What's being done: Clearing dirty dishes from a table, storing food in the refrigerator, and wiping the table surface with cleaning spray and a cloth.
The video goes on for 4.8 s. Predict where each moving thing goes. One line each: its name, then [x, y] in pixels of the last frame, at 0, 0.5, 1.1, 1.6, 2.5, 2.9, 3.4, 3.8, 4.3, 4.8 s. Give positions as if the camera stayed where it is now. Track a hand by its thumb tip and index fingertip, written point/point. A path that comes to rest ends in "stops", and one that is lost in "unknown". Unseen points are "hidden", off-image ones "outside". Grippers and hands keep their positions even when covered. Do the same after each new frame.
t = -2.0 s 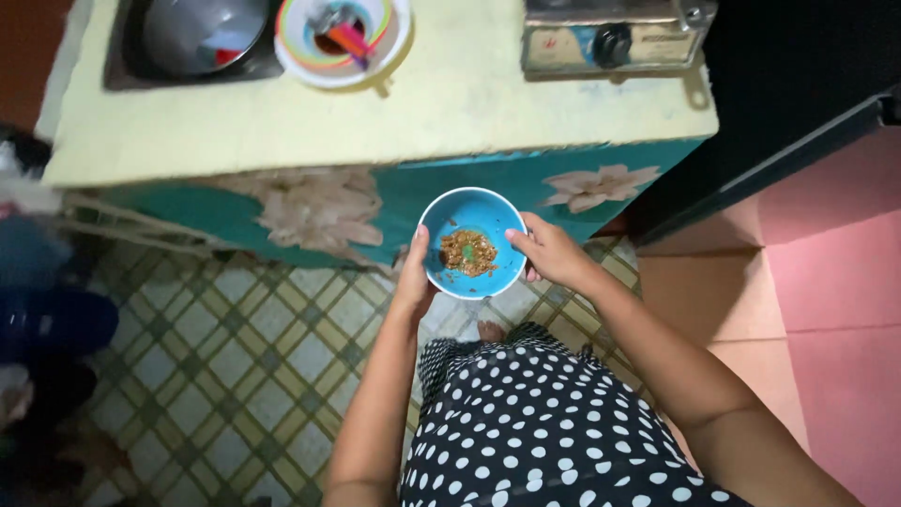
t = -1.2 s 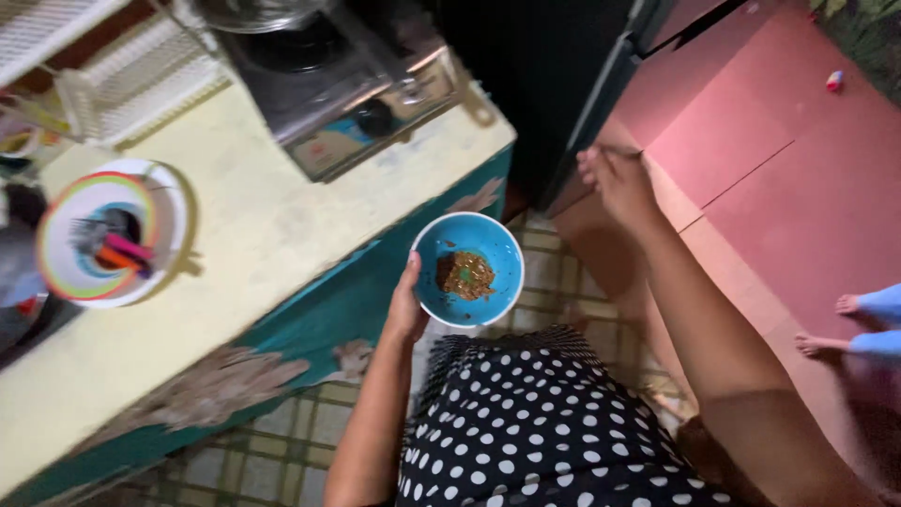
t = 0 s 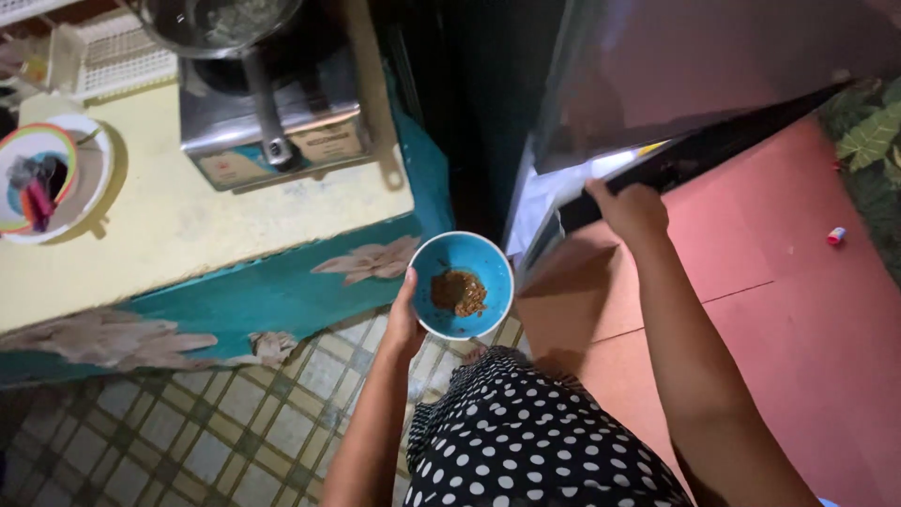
blue bowl of food: [460, 286] [547, 271] [686, 260] [739, 263] [630, 159] [635, 128] [626, 128] [638, 125] hidden hidden
lower refrigerator door: [669, 172] [748, 207] [840, 203] stops
left hand: [410, 271]/[438, 264] [510, 270]/[522, 264] [639, 242]/[645, 248] [657, 223]/[652, 231] [582, 137]/[570, 123] [573, 112]/[556, 100] [582, 120]/[564, 105] [556, 182]/[540, 164] [541, 216]/[527, 196] [597, 129]/[583, 107]
right hand: [590, 182]/[621, 204] [682, 240]/[688, 241] [735, 254]/[724, 242] [779, 252]/[767, 254] [645, 175]/[644, 175] [647, 142]/[643, 139] [640, 128]/[636, 128] [652, 127]/[649, 129] [653, 97]/[639, 103] [635, 90]/[625, 88]

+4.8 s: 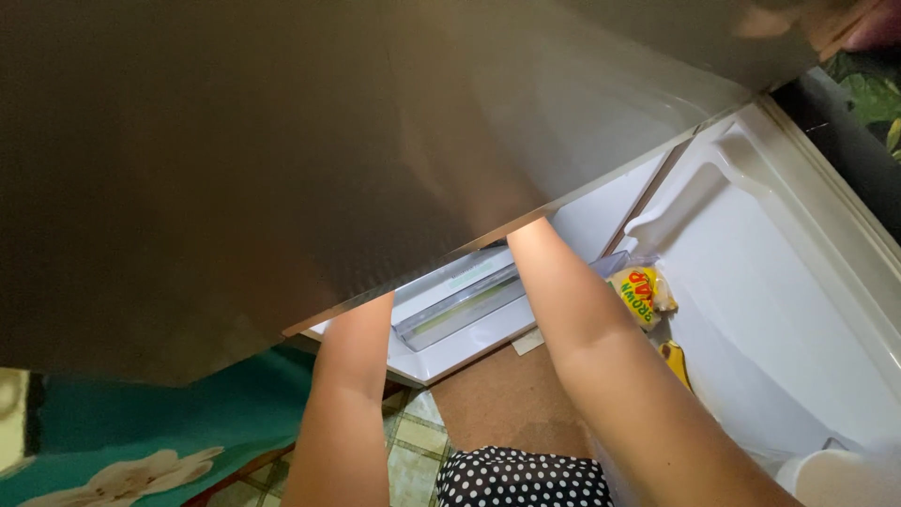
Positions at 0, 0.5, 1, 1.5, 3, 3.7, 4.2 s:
lower refrigerator door: [788, 310] [788, 310] [788, 310] [709, 413] [535, 378] [535, 378] hidden
left hand: [427, 235]/[402, 208] [453, 257]/[433, 227] [532, 340]/[499, 315] [547, 437]/[521, 399] outside outside outside
right hand: [486, 171]/[480, 169] [492, 213]/[490, 208] [543, 306]/[559, 287] [716, 403]/[773, 352] [247, 502]/[266, 439] outside outside

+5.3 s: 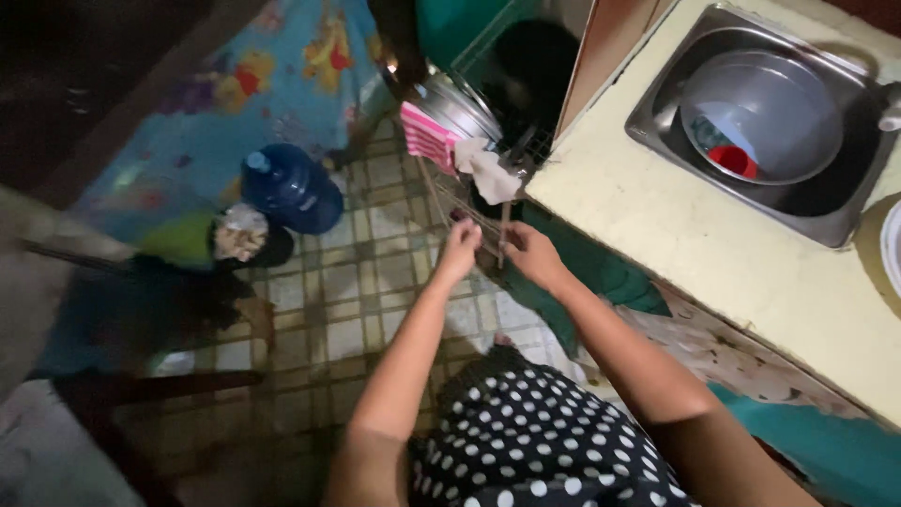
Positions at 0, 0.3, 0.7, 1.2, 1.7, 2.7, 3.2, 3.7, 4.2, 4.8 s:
white cleaning cloth: [487, 170] [483, 164] [478, 155] [459, 138] [470, 140] outside outside outside outside outside
clear spray bottle with black trigger: hidden [516, 179] [512, 164] [512, 145] [532, 166] outside outside outside outside hidden
left hand: [480, 223]/[476, 225] [488, 178]/[477, 174] [487, 177]/[486, 171] [456, 147]/[462, 142] [478, 157]/[487, 146] outside outside outside outside outside
right hand: [503, 247]/[501, 229] [500, 217]/[494, 195] [509, 176]/[523, 146] [516, 144]/[531, 138] [547, 165]/[571, 140] outside outside outside outside unknown

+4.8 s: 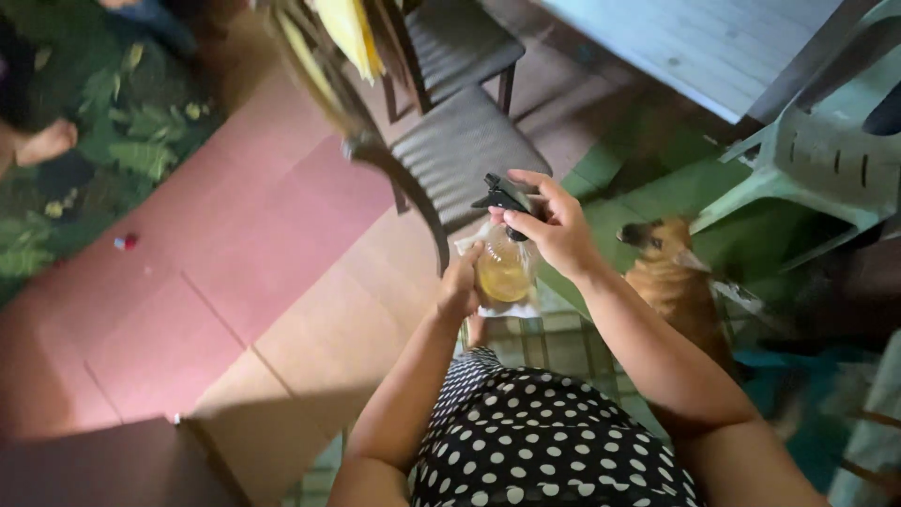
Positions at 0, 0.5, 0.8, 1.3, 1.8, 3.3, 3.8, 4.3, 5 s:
white cleaning cloth: [500, 286] [524, 138] [563, 95] [596, 39] [606, 18] outside outside outside outside
clear spray bottle with black trigger: [505, 249] [544, 124] [627, 28] [705, 43] [759, 31] outside outside outside outside
left hand: [482, 240]/[500, 238] [533, 112]/[547, 118] [561, 70]/[572, 77] [585, 15]/[591, 27] outside/[603, 4] outside outside outside outside
right hand: [509, 216]/[510, 173] [530, 84]/[537, 71] outside outside outside outside outside outside outside

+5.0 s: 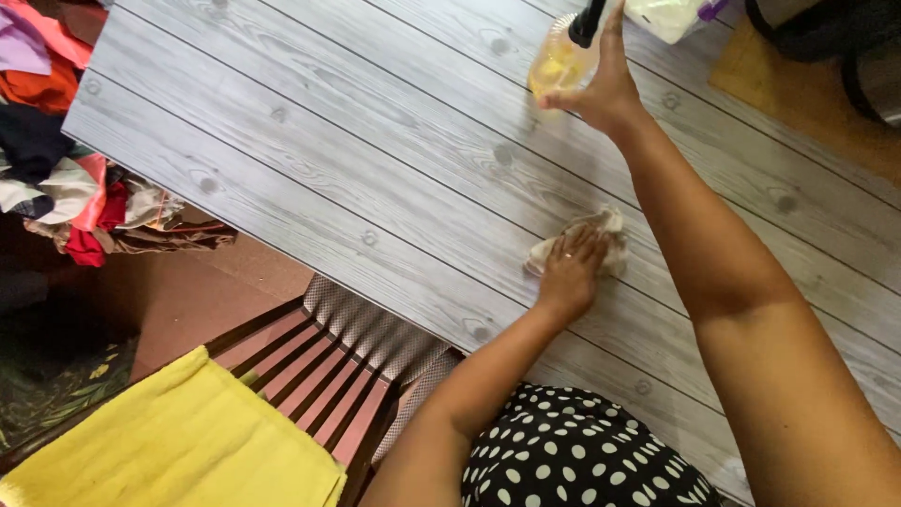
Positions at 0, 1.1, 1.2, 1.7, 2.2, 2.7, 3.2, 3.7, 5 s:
white cleaning cloth: [580, 245] [626, 215] [629, 229] [313, 177] [387, 225] [649, 334] [553, 244] [602, 223] [416, 80]
clear spray bottle with black trigger: [566, 54] [560, 64] [560, 64] [560, 64] [560, 64] [560, 64] [560, 64] [560, 64] [598, 162]
left hand: [585, 254]/[601, 220] [640, 241]/[649, 222] [648, 251]/[658, 227] [322, 190]/[334, 185] [406, 232]/[390, 200] [675, 353]/[666, 311] [565, 256]/[547, 220] [611, 238]/[610, 206] [436, 85]/[414, 65]
right hand: [540, 99]/outside [653, 281]/[666, 257] [655, 288]/[667, 263] [580, 297]/[588, 270] [616, 331]/[615, 316] [703, 384]/[701, 366] [757, 396]/[754, 379] [691, 320]/[688, 305] [609, 136]/[625, 88]

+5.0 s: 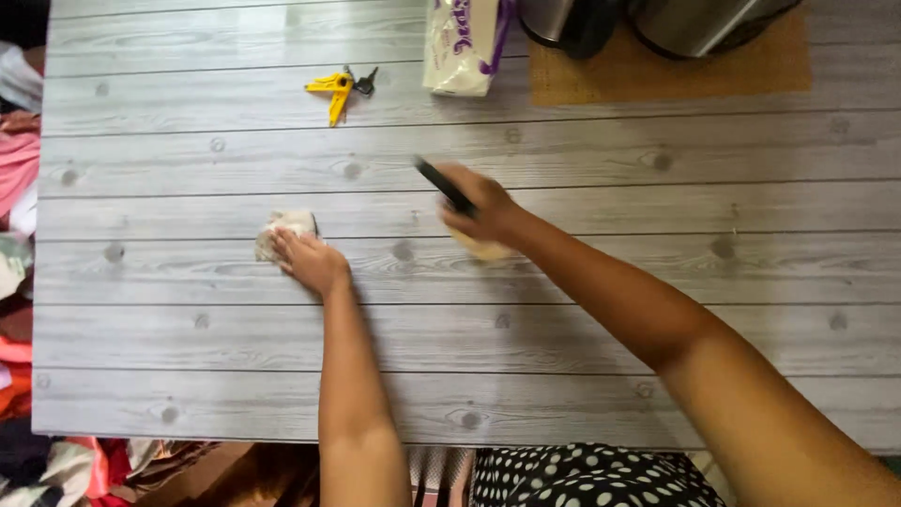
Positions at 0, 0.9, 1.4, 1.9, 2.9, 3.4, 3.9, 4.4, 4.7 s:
white cleaning cloth: [286, 237] [410, 147] [580, 162] [750, 269] [696, 235] [513, 328] [661, 341] [724, 348] [596, 375]
clear spray bottle with black trigger: [470, 218] [705, 378] [812, 421] [890, 453] [886, 444] outside [828, 287] [714, 251] [735, 255]
left hand: [303, 232]/[279, 225] [425, 155]/[409, 135] [585, 179]/[593, 147] [734, 277]/[757, 248] [695, 277]/[709, 243] [520, 341]/[513, 309] [671, 373]/[666, 341] [717, 393]/[720, 348] [625, 408]/[607, 379]
right hand: [444, 211]/[430, 171] [692, 364]/[686, 337] [813, 405]/[802, 364] [899, 429]/[884, 387] [891, 426]/[886, 387] outside [831, 263]/[843, 232] [690, 259]/[707, 221] [767, 309]/[814, 225]

